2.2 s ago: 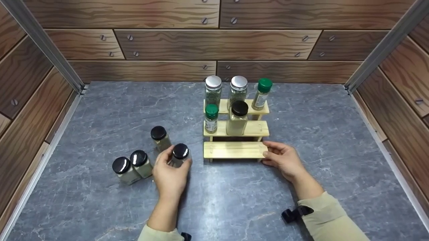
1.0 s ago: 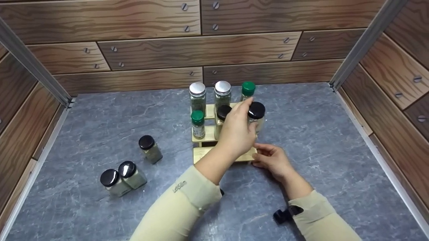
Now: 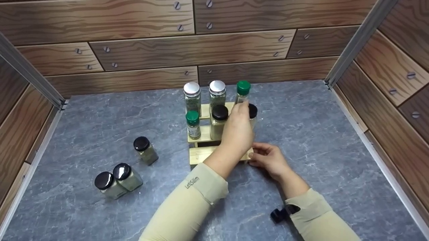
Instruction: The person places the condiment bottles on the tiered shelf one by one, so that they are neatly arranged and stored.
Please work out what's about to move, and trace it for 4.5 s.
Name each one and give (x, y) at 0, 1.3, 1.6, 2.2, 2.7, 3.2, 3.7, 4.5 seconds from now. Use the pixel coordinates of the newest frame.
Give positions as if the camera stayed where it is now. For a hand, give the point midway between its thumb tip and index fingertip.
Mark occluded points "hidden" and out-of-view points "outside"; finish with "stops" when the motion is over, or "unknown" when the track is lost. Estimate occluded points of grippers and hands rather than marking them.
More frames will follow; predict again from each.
black-capped jar of brown spice: (145, 151) (145, 147) (145, 147) (157, 148) (177, 144) (193, 149) stops
left hand: (253, 117) (154, 143) (152, 145) (167, 146) (186, 144) (202, 147) stops

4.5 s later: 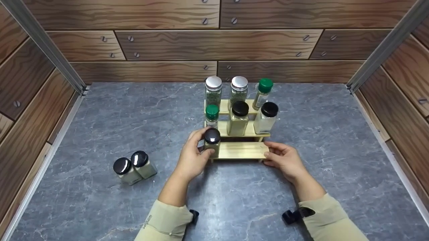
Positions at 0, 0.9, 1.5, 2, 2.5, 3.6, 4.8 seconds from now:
black-capped jar of gray seasoning: (126, 171) (126, 171) (126, 171) (127, 171) (114, 173) (209, 133) (244, 140)
left hand: (219, 141) (171, 147) (130, 169) (136, 168) (123, 169) (216, 130) (252, 139)

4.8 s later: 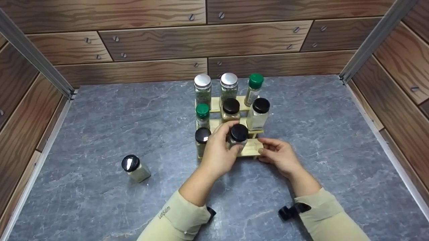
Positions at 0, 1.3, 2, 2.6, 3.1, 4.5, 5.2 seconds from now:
black-capped jar of pale green powder: (136, 169) (136, 169) (136, 169) (136, 169) (136, 169) (158, 138) (262, 126)
left hand: (245, 136) (240, 140) (241, 140) (150, 157) (137, 163) (164, 137) (269, 125)

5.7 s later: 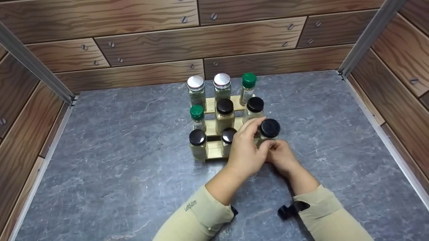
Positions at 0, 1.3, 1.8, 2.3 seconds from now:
black-capped jar of pale green powder: (267, 134) (261, 137) stops
left hand: (274, 131) (263, 136) (268, 138) (275, 158)

